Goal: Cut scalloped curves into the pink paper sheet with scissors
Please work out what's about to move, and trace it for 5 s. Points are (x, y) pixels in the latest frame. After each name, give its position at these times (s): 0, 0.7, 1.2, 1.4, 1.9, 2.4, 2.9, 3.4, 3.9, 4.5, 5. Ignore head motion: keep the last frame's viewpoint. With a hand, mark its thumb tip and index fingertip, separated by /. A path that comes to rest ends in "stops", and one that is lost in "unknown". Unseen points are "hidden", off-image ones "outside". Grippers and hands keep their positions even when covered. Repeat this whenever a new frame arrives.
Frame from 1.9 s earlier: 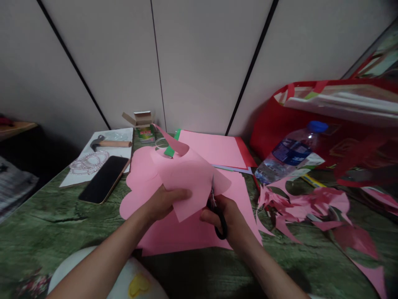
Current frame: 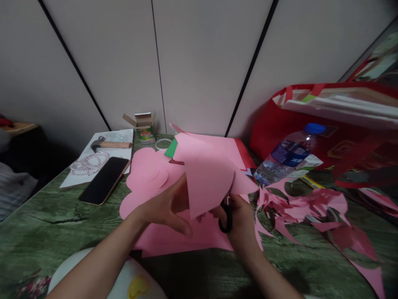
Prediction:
black-handled scissors: (228, 204) (208, 209) (199, 213) (205, 211) (210, 203) (211, 203) (212, 202) (213, 202) (213, 202) (213, 202) (207, 206)
pink paper sheet with curved edges: (208, 170) (201, 175) (204, 174) (204, 174) (207, 180) (207, 181) (207, 181) (207, 181) (206, 180) (206, 180) (198, 175)
left hand: (194, 240)/(210, 188) (191, 177)/(194, 188) (184, 172)/(184, 165) (183, 173)/(184, 168) (195, 184)/(193, 187) (194, 186)/(188, 187) (195, 186)/(190, 187) (194, 186)/(191, 189) (194, 185)/(188, 187) (195, 184)/(193, 190) (194, 187)/(195, 193)
right hand: (209, 202)/(218, 207) (193, 207)/(197, 209) (190, 213)/(188, 217) (193, 210)/(193, 212) (200, 204)/(200, 202) (201, 204)/(202, 207) (201, 202)/(203, 210) (201, 202)/(203, 211) (202, 202)/(205, 211) (201, 203)/(205, 211) (191, 209)/(196, 210)

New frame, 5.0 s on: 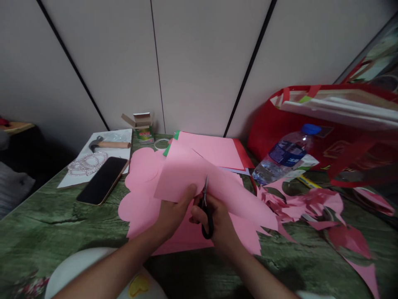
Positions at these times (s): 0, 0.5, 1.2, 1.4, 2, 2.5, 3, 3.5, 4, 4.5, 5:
left hand: (193, 186)/(193, 193) (193, 188)/(194, 196) (193, 187)/(193, 194) (192, 187)/(193, 194) (193, 185)/(191, 190) (192, 185)/(189, 186) (191, 184)/(189, 185) (194, 188)/(191, 189) (194, 187)/(191, 188) (193, 186)/(191, 190) (191, 186)/(188, 188)

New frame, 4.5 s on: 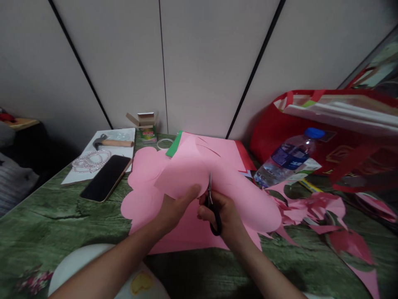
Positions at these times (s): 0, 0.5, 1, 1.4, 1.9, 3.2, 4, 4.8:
pink paper sheet with curved edges: (197, 171) (196, 170) (198, 170) (197, 170) (197, 170) (197, 170) (194, 167) (189, 172)

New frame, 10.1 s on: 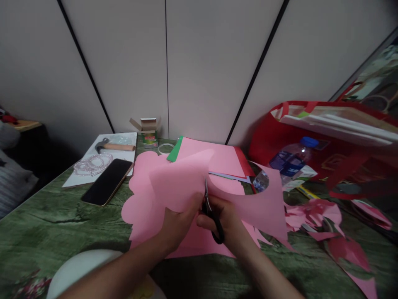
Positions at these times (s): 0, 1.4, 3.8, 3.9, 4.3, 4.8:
pink paper sheet with curved edges: (185, 180) (185, 178) (174, 171) (177, 173) (187, 181) (191, 183)
left hand: (198, 195)/(198, 203) (197, 193)/(198, 209) (186, 182)/(190, 191) unknown
right hand: (193, 221)/(201, 215) (196, 218)/(202, 216) (195, 233)/(197, 216) (192, 232)/(195, 216) (198, 220)/(200, 210) (199, 219)/(201, 209)

